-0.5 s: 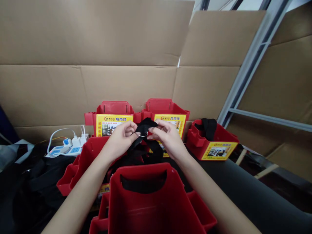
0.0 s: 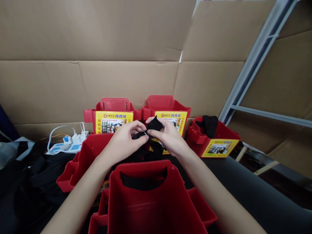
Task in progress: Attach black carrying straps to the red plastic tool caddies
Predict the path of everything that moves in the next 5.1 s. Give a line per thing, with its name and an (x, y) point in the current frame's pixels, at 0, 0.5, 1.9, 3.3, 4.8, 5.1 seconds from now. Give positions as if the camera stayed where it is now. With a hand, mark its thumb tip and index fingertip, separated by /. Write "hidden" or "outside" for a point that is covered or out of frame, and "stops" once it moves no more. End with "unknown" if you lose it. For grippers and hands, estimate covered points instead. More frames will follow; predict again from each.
black strap with metal rings: (150, 129) (141, 130) (144, 125) (145, 138) (142, 134) (148, 137)
left hand: (148, 135)/(147, 132) (143, 129)/(139, 128) (128, 126)/(132, 121) (142, 132)/(147, 128) (112, 121)/(110, 119) (148, 140)/(144, 143)
right hand: (148, 130)/(147, 122) (147, 129)/(143, 119) (168, 125)/(171, 121) (146, 136)/(144, 130) (150, 141)/(152, 134) (151, 146)/(151, 138)

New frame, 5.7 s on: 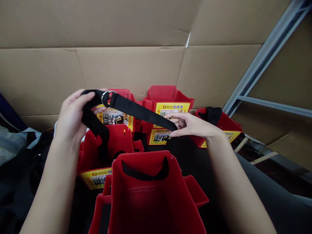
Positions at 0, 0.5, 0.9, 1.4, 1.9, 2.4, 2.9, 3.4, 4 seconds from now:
red plastic tool caddy: (150, 196) (150, 196) (154, 199) (151, 203) (151, 209) (146, 204) (145, 201) (149, 213) (160, 215)
black strap with metal rings: (124, 106) (117, 129) (141, 147) (152, 139) (159, 148) (139, 107) (131, 182) (126, 132) (118, 75)
left hand: (98, 95)/(99, 95) (124, 108)/(116, 106) (150, 155)/(153, 148) (147, 160)/(147, 163) (150, 167)/(150, 167) (155, 84)/(150, 92) (151, 156)/(145, 158) (159, 115)/(151, 123) (114, 38)/(116, 51)
right hand: (169, 134)/(160, 120) (158, 148)/(165, 154) (162, 152)/(155, 151) (168, 139)/(171, 138) (177, 151)/(173, 149) (154, 176)/(147, 163) (145, 209)/(149, 214) (127, 170)/(134, 160) (123, 166)/(132, 162)

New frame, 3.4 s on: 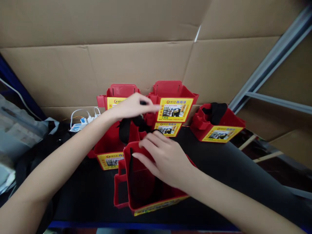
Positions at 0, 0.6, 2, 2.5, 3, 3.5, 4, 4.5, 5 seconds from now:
red plastic tool caddy: (151, 182) (159, 185) (155, 186) stops
black strap with metal rings: (134, 122) (128, 74) (149, 104) (144, 104) (138, 112) (136, 131) (134, 131) (133, 133) (129, 138)
left hand: (163, 109)/(156, 116) (124, 37)/(126, 50) (149, 101)/(147, 93) (138, 138)/(140, 139) (133, 143)/(135, 142) (125, 154)/(128, 152) (127, 151)/(128, 150) (120, 147)/(124, 145) (126, 152)/(128, 146)
right hand: (135, 151)/(140, 146) (131, 149)/(138, 147) (149, 98)/(144, 90) (148, 98)/(144, 89) (141, 108)/(137, 97) (146, 137)/(141, 141) (146, 138)/(142, 142) (144, 139)/(141, 141) (143, 163)/(141, 156)

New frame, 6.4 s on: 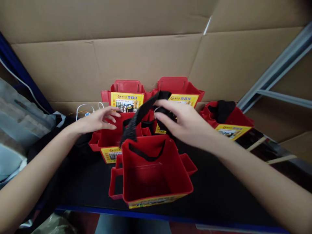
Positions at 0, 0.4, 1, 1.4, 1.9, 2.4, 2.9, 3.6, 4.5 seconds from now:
red plastic tool caddy: (154, 172) (154, 172) (154, 172) (154, 172) (154, 172) (154, 172) (146, 180) (148, 179) (147, 175)
black strap with metal rings: (146, 110) (142, 162) (151, 160) (148, 158) (147, 147) (146, 164) (149, 162) (148, 163) (254, 122)
left hand: (118, 125)/(123, 110) (136, 159)/(155, 148) (133, 159)/(152, 160) (129, 128)/(137, 121) (140, 112)/(147, 110) (139, 172)/(139, 174) (126, 150)/(141, 137) (128, 147)/(145, 134) (117, 209)/(137, 191)
right hand: (157, 113)/(149, 104) (158, 165)/(148, 167) (181, 132)/(180, 131) (177, 143)/(169, 135) (179, 133)/(173, 128) (157, 165)/(149, 158) (171, 147)/(159, 134) (171, 147)/(168, 160) (182, 226)/(159, 189)

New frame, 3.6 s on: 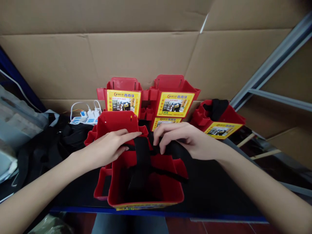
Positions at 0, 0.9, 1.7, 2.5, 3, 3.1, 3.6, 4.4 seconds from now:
red plastic tool caddy: (145, 177) (144, 174) (237, 153) (240, 139) (253, 138) stops
black strap with metal rings: (145, 161) (261, 125) stops
red plastic tool caddy: (116, 129) (116, 129) (116, 129) (116, 129) (116, 129) (116, 129) (116, 129) (150, 160)
left hand: (125, 145)/(142, 132) (114, 208)/(134, 189) (152, 185)/(165, 185) (147, 179)/(156, 169) (148, 183)/(154, 164) (147, 183)/(155, 164) (93, 138)/(85, 127) (94, 140)/(89, 128)
right hand: (168, 145)/(165, 157) (178, 221)/(156, 186) (267, 163)/(261, 167) (263, 144)/(254, 129) (155, 163)/(148, 152) (156, 162)/(149, 151) (158, 154)/(155, 137) (185, 173)/(176, 168)

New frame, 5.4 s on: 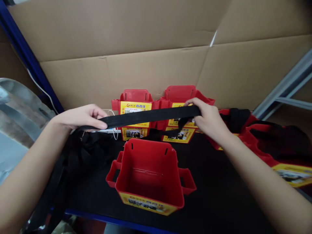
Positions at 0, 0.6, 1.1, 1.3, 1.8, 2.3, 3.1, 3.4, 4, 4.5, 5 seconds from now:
red plastic tool caddy: (150, 177) (150, 177) (150, 177) (150, 177) (150, 177) (150, 177) (150, 177) (150, 177) (150, 177) (150, 172) (150, 170)
black strap with metal rings: (146, 117) (152, 129) (156, 107) (125, 94) (126, 101) (167, 125) (159, 130) (161, 135) (161, 144) (185, 155) (191, 160)
left hand: (105, 127)/(103, 129) (140, 117)/(136, 111) (145, 101)/(138, 108) (95, 71)/(97, 81) (106, 69)/(107, 83) (174, 137)/(165, 131) (157, 135)/(152, 135) (152, 136)/(147, 138) (159, 149)/(156, 149) (157, 145)/(150, 146) (156, 143)/(150, 145)
right hand: (200, 115)/(187, 105) (194, 121)/(184, 121) (191, 129)/(183, 124) (202, 141)/(196, 138) (208, 148)/(203, 144) (165, 124)/(161, 113) (165, 131)/(163, 127) (170, 139)/(165, 132) (169, 148)/(163, 152) (167, 143)/(161, 147) (167, 143)/(162, 148)

